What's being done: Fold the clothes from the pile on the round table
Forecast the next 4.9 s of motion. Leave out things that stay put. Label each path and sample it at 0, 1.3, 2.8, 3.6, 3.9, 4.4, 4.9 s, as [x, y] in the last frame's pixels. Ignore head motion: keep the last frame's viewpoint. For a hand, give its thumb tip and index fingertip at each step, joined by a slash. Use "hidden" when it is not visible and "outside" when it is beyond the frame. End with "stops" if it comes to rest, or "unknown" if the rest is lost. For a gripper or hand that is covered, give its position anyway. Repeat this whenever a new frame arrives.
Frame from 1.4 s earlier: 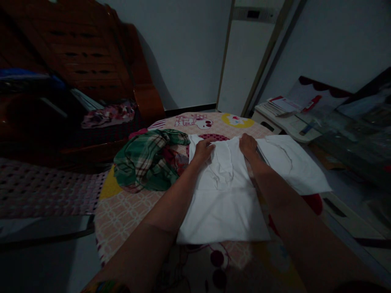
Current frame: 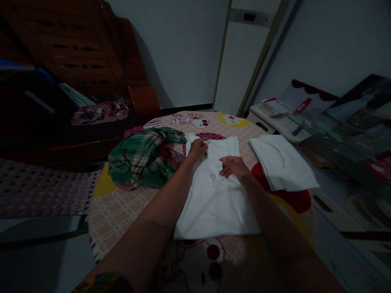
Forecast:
left hand: [206, 146]/[209, 140] [207, 148]/[209, 148] [214, 159]/[217, 149] [215, 157]/[217, 148] [211, 154]/[214, 145] [203, 186]/[202, 183] [202, 195]/[201, 189]
right hand: [220, 158]/[221, 161] [217, 171]/[214, 173] [238, 162]/[240, 167] [225, 163]/[225, 152] [231, 166]/[227, 159] [240, 190]/[238, 185] [241, 191]/[239, 188]

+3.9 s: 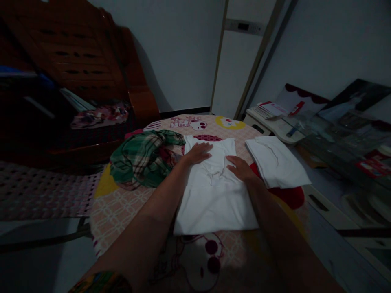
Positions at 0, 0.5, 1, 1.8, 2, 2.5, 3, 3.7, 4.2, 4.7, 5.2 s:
white T-shirt: [213, 183] [214, 181] [214, 181] [215, 167] [216, 164] [214, 163] [211, 164] [212, 163] [211, 164] [211, 174] [211, 172]
left hand: [208, 155]/[211, 147] [201, 185]/[200, 183] [200, 195]/[199, 189] [201, 144]/[202, 142] [202, 138]/[204, 136] [209, 163]/[210, 152] [196, 163]/[193, 151] [203, 193]/[212, 176] [191, 184]/[206, 178] [185, 163]/[188, 162] [183, 152]/[183, 150]
right hand: [227, 167]/[224, 160] [236, 190]/[235, 184] [238, 191]/[236, 188] [240, 145]/[237, 143] [240, 141]/[237, 139] [228, 160]/[226, 152] [233, 168]/[232, 162] [224, 190]/[217, 180] [235, 186]/[223, 181] [236, 175]/[232, 176] [238, 163]/[238, 164]

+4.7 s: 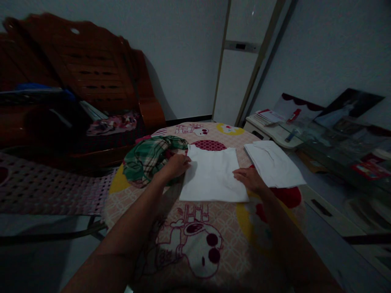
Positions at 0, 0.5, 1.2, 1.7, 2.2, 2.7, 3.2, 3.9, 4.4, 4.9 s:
left hand: [189, 165]/[191, 164] [187, 155]/[187, 153] [191, 153]/[189, 154] [187, 153]/[185, 154] [195, 158]/[197, 153] [188, 169]/[190, 157] [188, 182]/[185, 174] [186, 182]/[180, 192] [190, 187]/[181, 189] [192, 192]/[184, 193]
right hand: [235, 175]/[232, 177] [238, 165]/[238, 166] [239, 166]/[237, 167] [240, 164]/[239, 160] [234, 166]/[232, 162] [242, 178]/[239, 174] [243, 187]/[246, 188] [242, 185]/[250, 192] [243, 189]/[248, 191] [243, 191]/[248, 191]

